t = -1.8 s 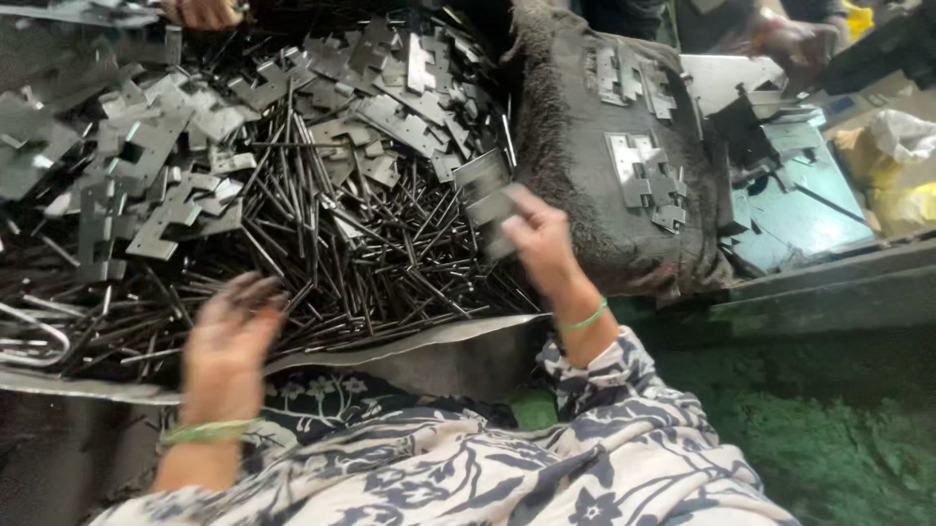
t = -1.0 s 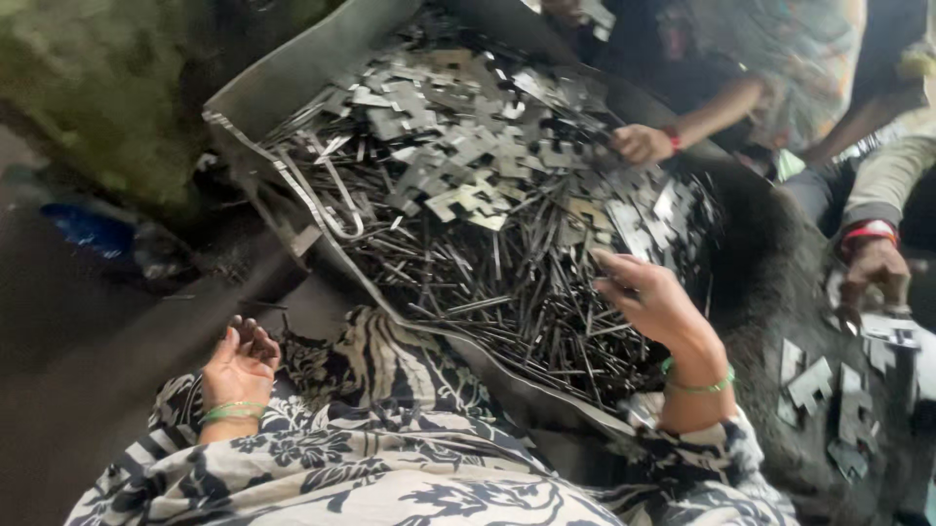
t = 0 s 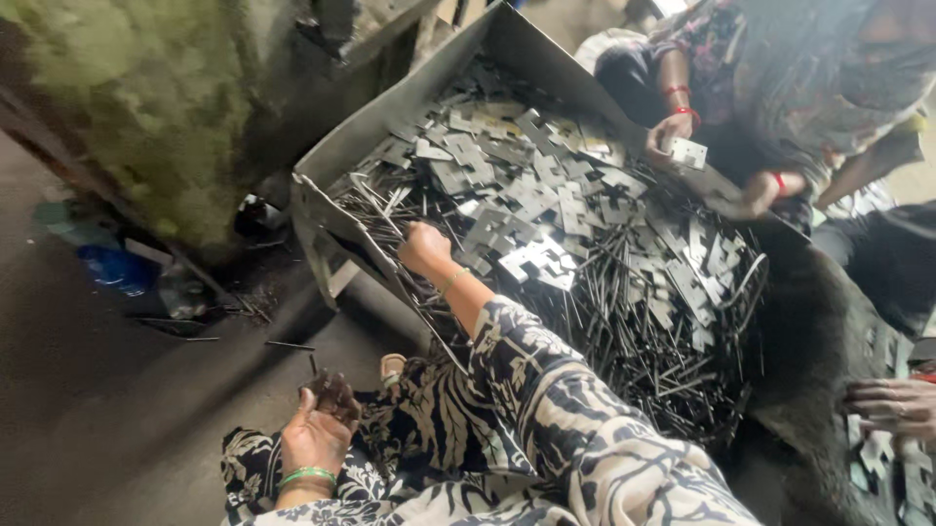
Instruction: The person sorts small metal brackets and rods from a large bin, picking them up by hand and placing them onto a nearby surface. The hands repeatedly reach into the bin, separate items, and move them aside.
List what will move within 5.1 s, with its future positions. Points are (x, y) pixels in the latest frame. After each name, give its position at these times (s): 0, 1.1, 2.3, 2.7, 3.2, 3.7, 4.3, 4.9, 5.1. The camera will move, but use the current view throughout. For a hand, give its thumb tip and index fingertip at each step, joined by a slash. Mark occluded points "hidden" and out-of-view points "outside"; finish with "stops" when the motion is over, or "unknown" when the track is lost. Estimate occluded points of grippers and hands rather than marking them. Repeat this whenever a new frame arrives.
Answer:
U-shaped metal rod: (383, 219) (557, 173) (566, 339) (726, 326) (719, 303) (758, 347) (758, 333) (742, 346) (695, 361)
left hand: (304, 390)/(322, 378) (303, 400)/(322, 385) (548, 391)/(553, 330) (532, 384)/(525, 326) (534, 378)/(524, 334) stops
right hand: (404, 244)/(411, 237) (561, 216)/(581, 177) (594, 410)/(621, 343) (696, 376)/(720, 370) (700, 349)/(722, 344) (739, 379)/(766, 377) (745, 348)/(752, 359) (726, 376)/(735, 379) (710, 421)/(730, 401)

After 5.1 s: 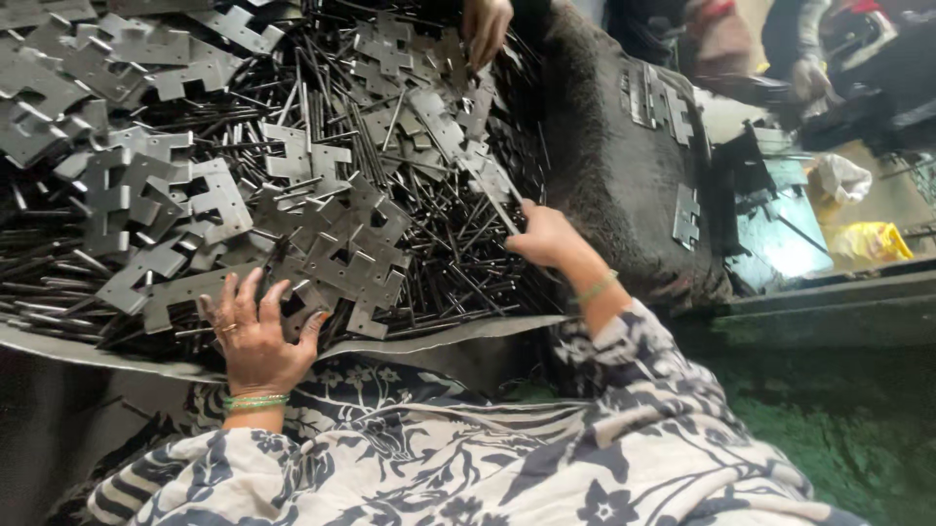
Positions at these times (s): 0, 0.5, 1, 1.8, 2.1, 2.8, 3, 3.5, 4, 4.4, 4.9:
U-shaped metal rod: (490, 187) (545, 140) (509, 172) (536, 155) (515, 181) (471, 295) (486, 213) (410, 102) (512, 230) (582, 276) (564, 236)
left hand: (322, 315)/(283, 286) (316, 324)/(283, 293) (316, 323)/(282, 294) (322, 323)/(290, 295) (327, 319)/(296, 294) (330, 317)/(299, 290) (328, 319)/(297, 292) (331, 328)/(300, 299) (331, 319)/(300, 290) (330, 334)/(295, 314) (332, 321)/(297, 305)
right hand: (515, 243)/(526, 213) (539, 179)/(550, 181) (520, 228)/(514, 207) (534, 195)/(538, 202) (527, 229)/(527, 226) (509, 346)/(510, 280) (508, 259)/(520, 202) (445, 156)/(447, 114) (532, 265)/(531, 215) (565, 333)/(564, 277) (541, 303)/(556, 247)

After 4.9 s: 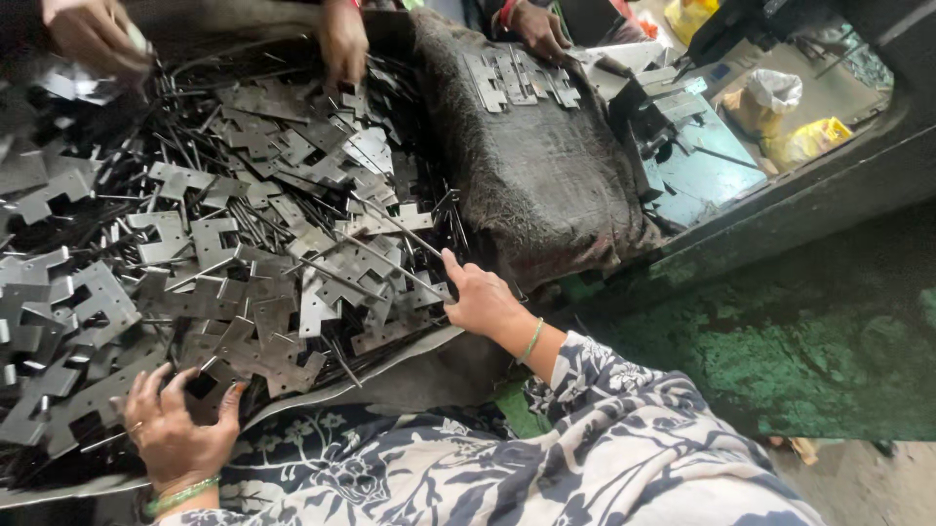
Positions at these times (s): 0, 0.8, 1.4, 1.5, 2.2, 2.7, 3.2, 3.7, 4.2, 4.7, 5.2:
U-shaped metal rod: (388, 256) (377, 286) (369, 286) (367, 284) (192, 230) (16, 324) stops
notched metal hinge plate: hidden hidden hidden hidden hidden hidden (205, 323) (274, 376) (228, 376) (291, 348) (424, 242)
notched metal hinge plate: hidden hidden hidden hidden hidden (321, 275) (292, 295) (373, 252) (341, 300) (284, 375) (434, 240)
notched metal hinge plate: hidden hidden hidden hidden hidden hidden hidden (80, 471) (80, 471) (80, 471) (98, 438)
left hand: (238, 386)/(192, 383) (244, 379)/(199, 369) (240, 375)/(197, 371) (239, 376)/(195, 371) (243, 362)/(186, 328) (248, 367)/(180, 328) (212, 347)/(178, 314) (285, 390)/(303, 363) (237, 347)/(236, 328) (311, 363)/(307, 339) (176, 427)/(170, 376)
right hand: (449, 309)/(448, 249) (425, 319)/(426, 272) (416, 307)/(416, 268) (415, 308)/(414, 270) (239, 268)/(248, 231) (364, 329)/(313, 278) (339, 304)/(288, 292) (384, 211)/(372, 219) (368, 311)/(351, 270) (342, 385)/(306, 340) (447, 263)/(443, 219)

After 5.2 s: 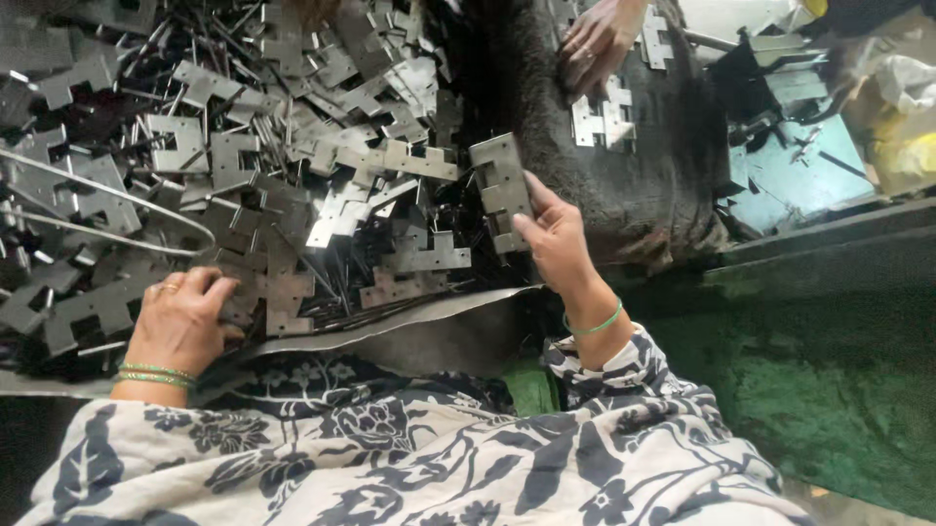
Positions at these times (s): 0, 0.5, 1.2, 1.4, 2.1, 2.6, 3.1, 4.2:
notched metal hinge plate: (491, 194) (612, 124) stops
notched metal hinge plate: (509, 190) (560, 165) (629, 132) stops
notched metal hinge plate: (175, 329) (191, 305) (110, 305) (326, 285) (314, 286) (288, 296) (429, 231) (592, 115)
notched metal hinge plate: (427, 256) (427, 256) (427, 256) (425, 246) (433, 275) (409, 242) (442, 228) (592, 115)
notched metal hinge plate: (288, 300) (288, 300) (288, 300) hidden hidden hidden hidden (161, 282)
left hand: (234, 337)/(233, 288) (191, 314)/(187, 294) (188, 293)/(193, 282) (315, 288)/(323, 270) (330, 287)/(334, 284) (300, 272)/(309, 253) (359, 290)/(303, 246) (205, 267)/(200, 244)
right hand: (514, 217)/(516, 173) (684, 138)/(709, 105) (459, 245)/(445, 208) (440, 269)/(413, 248) (458, 251)/(446, 259) (421, 258)/(413, 222) (464, 235)/(453, 203) (417, 185)/(424, 186)

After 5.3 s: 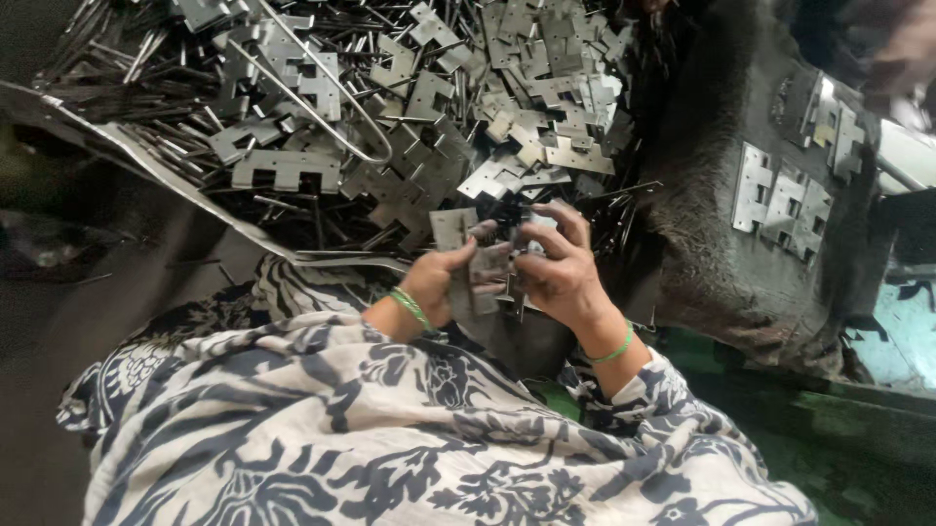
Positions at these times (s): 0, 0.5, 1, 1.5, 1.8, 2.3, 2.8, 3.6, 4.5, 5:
notched metal hinge plate: (459, 260) (514, 231) (659, 204) (776, 182) (750, 194) (750, 194) hidden hidden hidden hidden
notched metal hinge plate: (500, 266) (526, 234) (664, 205) (776, 182) (750, 194) (750, 194) hidden hidden hidden hidden
notched metal hinge plate: hidden hidden (371, 209) (281, 145) (428, 172) (450, 245) (472, 239) (562, 240) (734, 191) (734, 191)
notched metal hinge plate: (498, 265) (498, 265) (498, 265) (498, 265) (498, 265) (512, 262) (583, 249) (567, 247) (734, 191) (734, 191)
notched metal hinge plate: hidden hidden hidden hidden hidden hidden hidden hidden (310, 144) (371, 226)
notched metal hinge plate: hidden hidden hidden hidden hidden hidden hidden hidden (533, 212) (535, 248)
left hand: (463, 235)/(489, 228) (454, 242)/(431, 201) (349, 190)/(331, 174) (215, 105)/(232, 103) (409, 195)/(410, 179) (433, 247)/(440, 240) (451, 238)/(467, 228) (435, 258)/(448, 207) (271, 101)/(296, 114) (374, 224)/(374, 219)
right hand: (532, 272)/(518, 259) (525, 263)/(523, 221) (704, 230)/(729, 187) (698, 191)/(711, 156) (525, 271)/(497, 235) (536, 268)/(515, 249) (591, 225)/(568, 202) (579, 256)/(562, 219) (533, 268)/(503, 237) (535, 246)/(535, 230)

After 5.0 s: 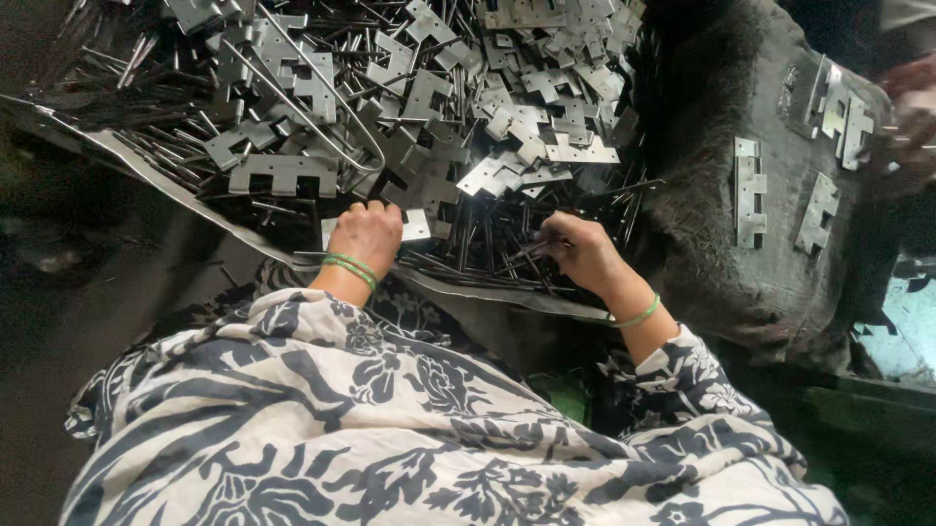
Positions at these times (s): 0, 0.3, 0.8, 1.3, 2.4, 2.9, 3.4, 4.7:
notched metal hinge plate: (380, 228) (383, 232) (343, 150) (457, 236) (775, 201) stops
notched metal hinge plate: (544, 248) (586, 234) (585, 235) (464, 246) (775, 201) stops
notched metal hinge plate: hidden hidden hidden (414, 182) (402, 168) (386, 180) (345, 198) (691, 172)
notched metal hinge plate: hidden hidden (586, 150) (586, 150) (577, 153) (589, 161) hidden (700, 176)
left hand: (384, 226)/(384, 220) (375, 229)/(381, 216) (353, 188)/(361, 175) (444, 219)/(468, 218) (391, 187)/(369, 148) (378, 211)/(380, 175) (315, 178)/(310, 171) (420, 254)/(430, 211)
right hand: (544, 247)/(544, 231) (601, 203)/(594, 196) (589, 221)/(574, 195) (477, 290)/(465, 227) (567, 174)/(556, 150) (612, 131)/(604, 118) (521, 247)/(517, 213) (706, 203)/(709, 177)

